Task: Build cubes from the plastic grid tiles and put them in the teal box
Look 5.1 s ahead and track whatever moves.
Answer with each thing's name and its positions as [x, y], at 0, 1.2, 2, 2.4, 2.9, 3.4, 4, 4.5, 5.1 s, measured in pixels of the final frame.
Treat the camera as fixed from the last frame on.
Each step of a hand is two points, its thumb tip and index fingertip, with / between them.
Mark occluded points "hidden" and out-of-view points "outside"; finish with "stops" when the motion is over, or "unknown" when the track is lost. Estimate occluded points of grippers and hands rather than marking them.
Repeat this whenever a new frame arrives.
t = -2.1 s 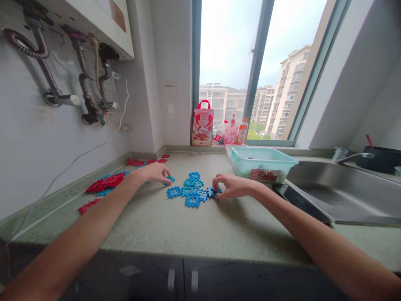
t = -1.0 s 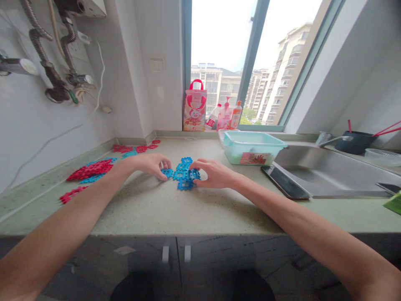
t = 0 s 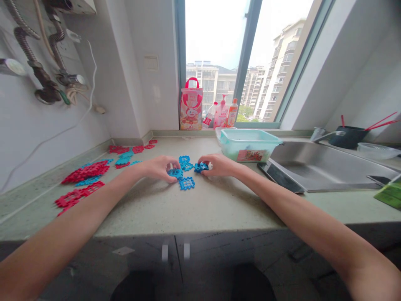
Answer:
stack of blue grid tiles: [201, 167] [195, 162] [188, 162] [188, 164] [202, 152] [197, 153] [197, 156] [201, 150] [202, 149]
bunch of blue grid tiles: [175, 173] [177, 164] [172, 162] [171, 159] [186, 156] [193, 166] [191, 167] [195, 166] [195, 165]
left hand: [176, 180]/[179, 172] [180, 170]/[184, 162] [173, 168]/[174, 161] [174, 163]/[171, 157] [187, 160]/[185, 154] [198, 173]/[197, 162] [188, 174]/[188, 167] [192, 169]/[193, 161] [193, 169]/[195, 161]
right hand: [202, 173]/[198, 166] [195, 170]/[192, 161] [187, 169]/[184, 161] [187, 170]/[183, 162] [200, 157]/[199, 150] [198, 158]/[195, 150] [198, 163]/[194, 154] [201, 155]/[198, 147] [202, 154]/[199, 146]

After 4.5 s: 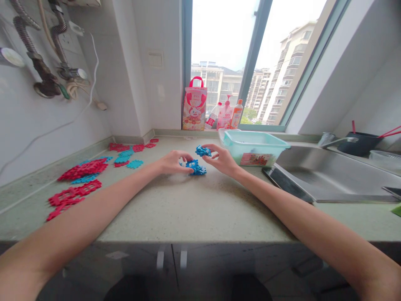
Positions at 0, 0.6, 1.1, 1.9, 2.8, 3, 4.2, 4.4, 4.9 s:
stack of blue grid tiles: [204, 151] [204, 150] [202, 161] [199, 166] stops
blue grid tile: hidden hidden [182, 176] [182, 176] [186, 163] [189, 157] [192, 168] [190, 165] hidden
left hand: [194, 171]/[194, 162] [194, 170]/[196, 162] [197, 176]/[195, 165] [189, 174]/[190, 164] [185, 166]/[185, 157] [190, 159]/[188, 152] [190, 172]/[191, 163] [188, 168]/[189, 158] [201, 166]/[199, 156]
right hand: [203, 157]/[201, 148] [204, 156]/[202, 147] [205, 165]/[200, 157] [200, 175]/[196, 164] [200, 173]/[197, 163] [199, 176]/[196, 164] [197, 171]/[197, 157] [197, 170]/[197, 156] [215, 144]/[207, 147]

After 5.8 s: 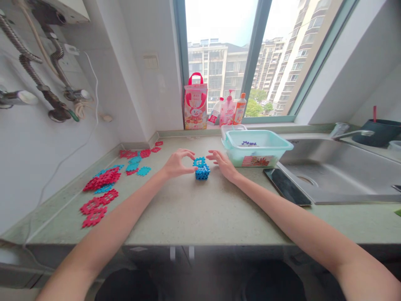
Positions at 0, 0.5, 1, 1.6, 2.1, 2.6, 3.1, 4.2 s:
stack of blue grid tiles: [202, 172] [202, 172] [201, 171] [202, 165] [212, 148] [255, 133] [252, 139] [246, 143]
left hand: [196, 168]/[195, 161] [186, 159]/[185, 159] [187, 163]/[186, 162] stops
right hand: [213, 152]/[207, 153] [205, 168]/[202, 154] [203, 184]/[200, 154] [203, 176]/[202, 147] [213, 159]/[215, 128] [249, 141]/[262, 117] [251, 143]/[258, 129] [198, 174]/[197, 162]

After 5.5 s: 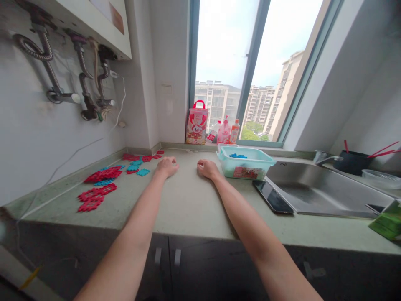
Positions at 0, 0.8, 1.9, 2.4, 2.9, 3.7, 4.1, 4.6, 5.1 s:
turquoise grid tile: [143, 172] [143, 172] [143, 172] [143, 172] [143, 172] [143, 172] [160, 173] [173, 173] [182, 173]
turquoise grid tile: hidden hidden hidden hidden hidden hidden hidden [157, 172] [168, 177]
turquoise grid tile: hidden hidden hidden hidden [145, 172] [145, 172] [146, 174] [147, 177] [145, 180]
left hand: [178, 165]/[176, 164] [179, 170]/[180, 164] [158, 160]/[148, 161] [158, 155]/[153, 157] [149, 164]/[144, 161] [153, 162]/[141, 159] unknown
right hand: [199, 166]/[197, 166] [204, 169]/[205, 172] [206, 170]/[206, 173] [205, 171]/[207, 175] [205, 171]/[207, 174] [204, 171]/[206, 175] [204, 171]/[206, 175] [198, 172]/[200, 174] [181, 178]/[176, 173]

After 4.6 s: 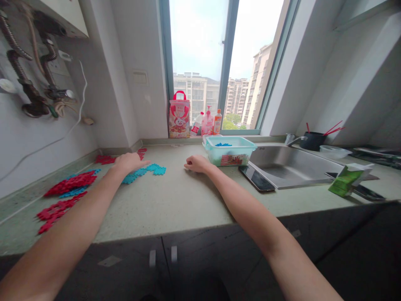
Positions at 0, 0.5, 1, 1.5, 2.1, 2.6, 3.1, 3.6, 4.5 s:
turquoise grid tile: [159, 171] [169, 169] [167, 172] [169, 171] [171, 171] [169, 171] [170, 171] hidden hidden
turquoise grid tile: [140, 172] [154, 176] [154, 176] [154, 176] [154, 176] [154, 176] [154, 176] [145, 184] [147, 187]
bunch of turquoise grid tiles: hidden hidden hidden hidden hidden hidden [101, 189] [96, 188] [116, 184]
left hand: [154, 162]/[140, 166] [152, 150]/[145, 161] [76, 192]/[72, 192] [101, 193]/[103, 194] [96, 181]/[101, 168] [86, 174]/[83, 177] [100, 180]/[111, 177] [82, 185]/[98, 175] [105, 184]/[121, 177]
right hand: [186, 166]/[188, 168] [168, 174]/[163, 170] [173, 172]/[169, 172] [175, 174]/[171, 174] [175, 174]/[171, 175] [174, 175]/[172, 177] [173, 176]/[172, 176] [152, 191]/[147, 188] [146, 194]/[134, 185]

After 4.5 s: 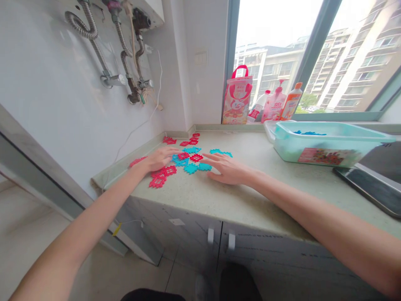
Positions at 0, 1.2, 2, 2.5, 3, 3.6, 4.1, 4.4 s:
bunch of turquoise grid tiles: [178, 160] hidden [204, 185] [212, 181] [218, 170] [230, 165] [235, 159] [241, 150]
red grid tile: [196, 157] [196, 157] [196, 157] [199, 134] hidden hidden hidden hidden
left hand: [172, 159]/[182, 155] [171, 146]/[172, 148] [214, 178]/[197, 185] [210, 145]/[210, 144] [204, 148]/[204, 145] [213, 161]/[215, 154] [213, 163]/[207, 158] [205, 167]/[208, 159]
right hand: [206, 174]/[195, 163] [194, 175]/[194, 169] [214, 158]/[216, 159] [218, 175]/[212, 165] [225, 171]/[219, 167] [238, 168]/[232, 160] [241, 163]/[240, 158] [242, 155]/[243, 150]

